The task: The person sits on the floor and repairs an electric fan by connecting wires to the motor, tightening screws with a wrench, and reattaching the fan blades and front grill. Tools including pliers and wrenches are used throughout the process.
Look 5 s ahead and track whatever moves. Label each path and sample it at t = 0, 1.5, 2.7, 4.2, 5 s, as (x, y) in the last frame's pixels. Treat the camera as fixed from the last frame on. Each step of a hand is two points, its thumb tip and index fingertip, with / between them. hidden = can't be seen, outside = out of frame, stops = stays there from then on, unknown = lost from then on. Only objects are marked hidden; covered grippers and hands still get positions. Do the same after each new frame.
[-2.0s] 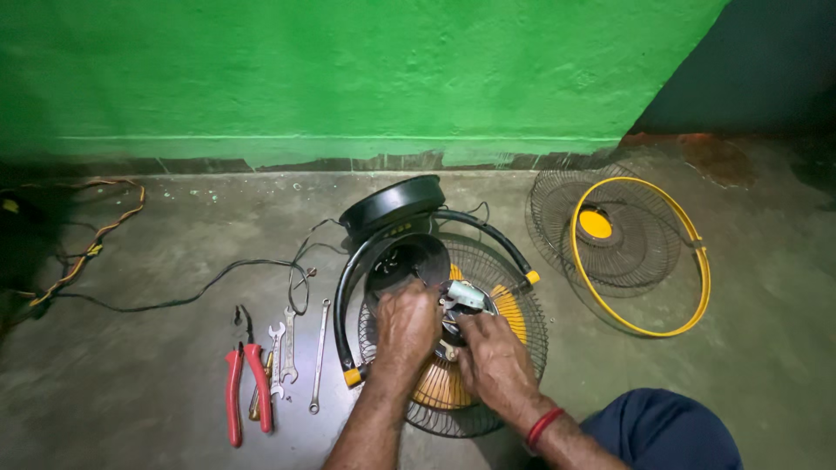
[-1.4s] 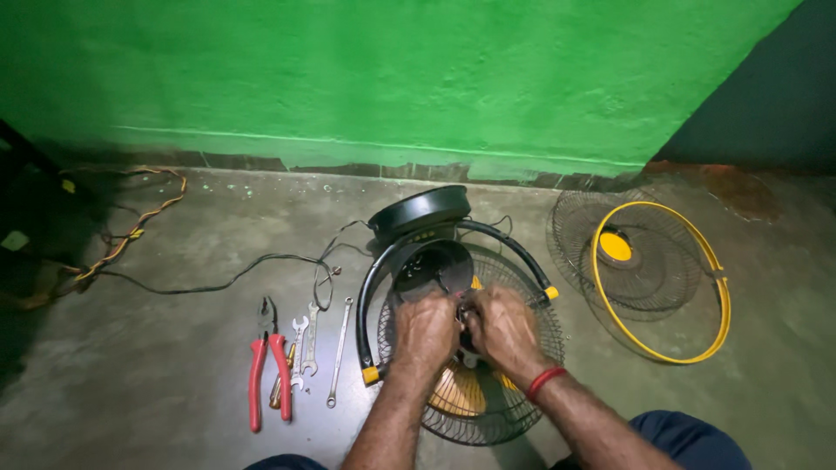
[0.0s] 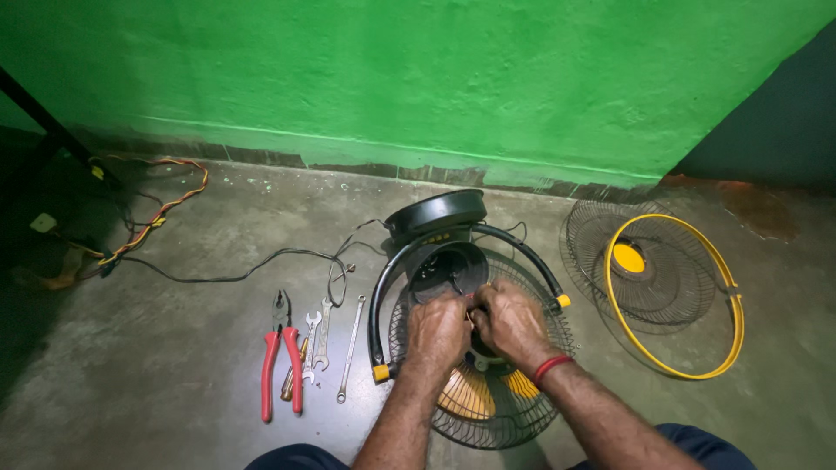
left hand: (460, 324)/(469, 307) (465, 325)/(471, 307) (459, 324)/(468, 310) (536, 348)/(541, 312) (529, 360)/(534, 307)
right hand: (476, 314)/(482, 305) (476, 316)/(482, 307) (477, 319)/(482, 305) (591, 343)/(595, 349) (586, 346)/(584, 347)

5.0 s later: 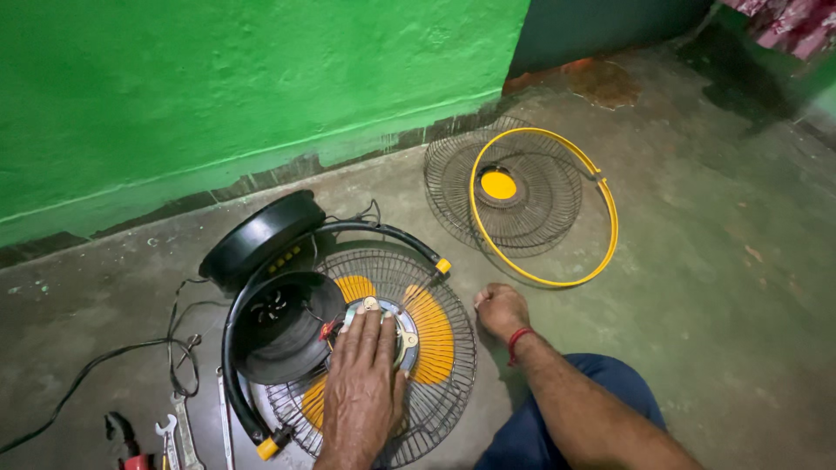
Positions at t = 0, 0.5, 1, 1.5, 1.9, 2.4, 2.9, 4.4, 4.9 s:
small metal capacitor bracket: hidden (363, 320) (363, 320) (363, 320) (363, 320) (363, 320) (363, 320) (352, 332) (350, 332)
left hand: (402, 373)/(386, 314) (330, 352)/(323, 330) (304, 358)/(308, 338) (324, 363)/(323, 345) (327, 363)/(330, 348) (326, 362)/(331, 348) (323, 361)/(327, 346) (326, 366)/(323, 348) (336, 364)/(322, 352)
right hand: (480, 301)/(479, 302) (458, 296)/(460, 291) (393, 342)/(392, 328) (402, 334)/(399, 328) (411, 336)/(400, 331) (411, 333)/(400, 330) (411, 332)/(402, 327) (369, 348)/(371, 332) (368, 344)/(365, 334)

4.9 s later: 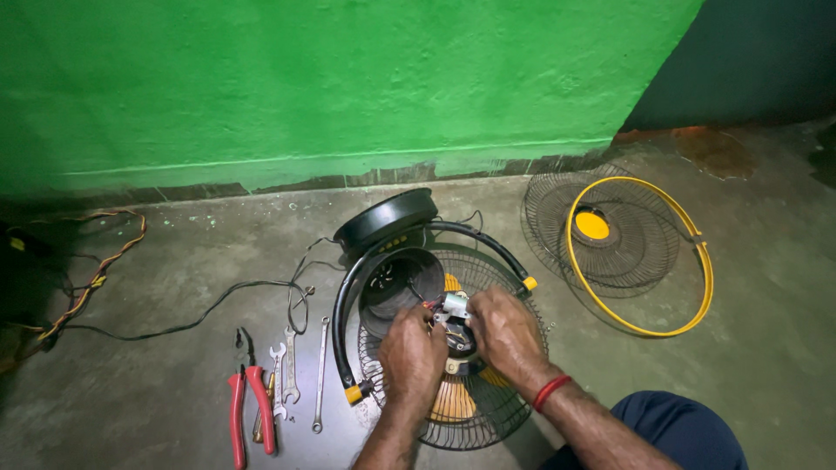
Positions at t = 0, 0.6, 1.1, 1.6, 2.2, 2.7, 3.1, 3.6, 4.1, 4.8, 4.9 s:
small metal capacitor bracket: (457, 307) (454, 308) (456, 305) (455, 307) (455, 307) (454, 307) (452, 307) (451, 307) (449, 305) (465, 305) (483, 301)
right hand: (473, 319)/(474, 310) (469, 320)/(469, 313) (470, 316)/(471, 305) (471, 323)/(471, 309) (468, 324)/(471, 308) (468, 324)/(469, 309) (467, 323)/(464, 311) (461, 321)/(457, 308) (464, 328)/(450, 312) (480, 311)/(477, 296) (487, 305)/(488, 294)

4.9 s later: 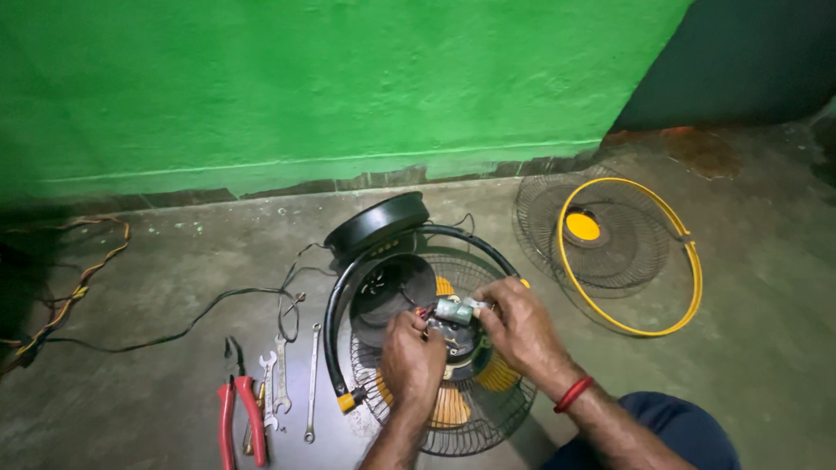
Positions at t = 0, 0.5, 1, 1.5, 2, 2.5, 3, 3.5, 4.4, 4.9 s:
small metal capacitor bracket: (475, 305) (560, 299) (562, 315) stops
left hand: (433, 334)/(423, 328) (498, 350)/(496, 328) (506, 368)/(507, 323) (510, 359)/(510, 330) (434, 341)/(436, 317) (425, 348)/(429, 319) (423, 352)/(430, 320) (429, 349)/(427, 326) (435, 350)/(425, 312) (433, 350)/(424, 313)
right hand: (480, 310)/(480, 299) (563, 301)/(566, 297) (569, 326)/(578, 321) (566, 332)/(576, 325) (519, 324)/(522, 313) (467, 353)/(474, 313) stops

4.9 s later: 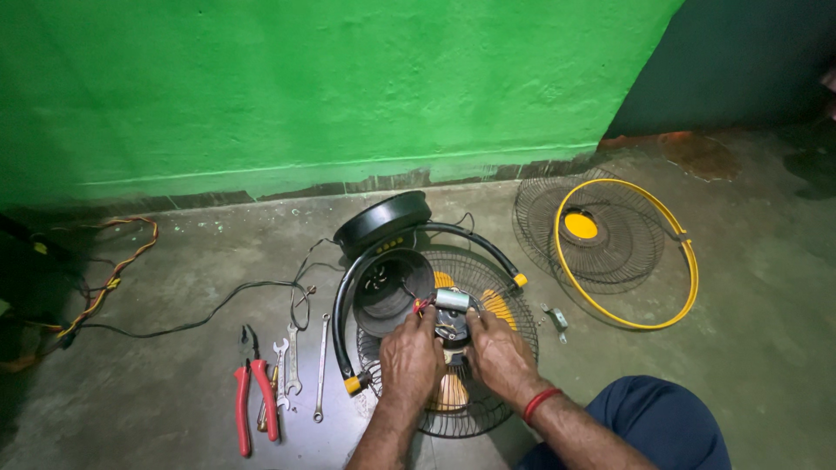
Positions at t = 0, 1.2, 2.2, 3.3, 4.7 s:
long silver ring wrench: (321, 367) (321, 367) (321, 367) (326, 332) (487, 322)
left hand: (435, 342)/(426, 308) (438, 345)/(429, 306) (438, 348)/(430, 307) (315, 333)/(303, 336) (462, 346)/(464, 343)
right hand: (470, 349)/(473, 311) (497, 355)/(482, 317) (486, 359)/(481, 315) (469, 349)/(471, 314) (485, 321)/(478, 328)

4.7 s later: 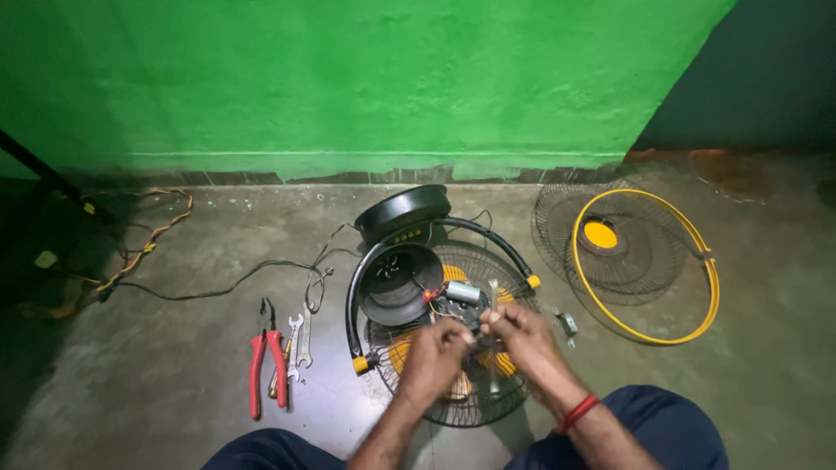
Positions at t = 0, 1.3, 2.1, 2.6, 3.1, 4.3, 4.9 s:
long silver ring wrench: (494, 320) (477, 394) (493, 388) (465, 384) (446, 378) (470, 376) (506, 326)
left hand: (465, 339)/(467, 336) (441, 339)/(450, 322) (473, 393)/(449, 346) (444, 383)/(423, 327) (438, 383)/(415, 319) (442, 381)/(414, 312) (449, 387)/(414, 314)
right hand: (490, 317)/(482, 323) (472, 363)/(462, 369) (479, 354)/(472, 364) (459, 352)/(450, 360) (447, 344)/(440, 355) (461, 343)/(453, 351) (474, 324)/(471, 330)

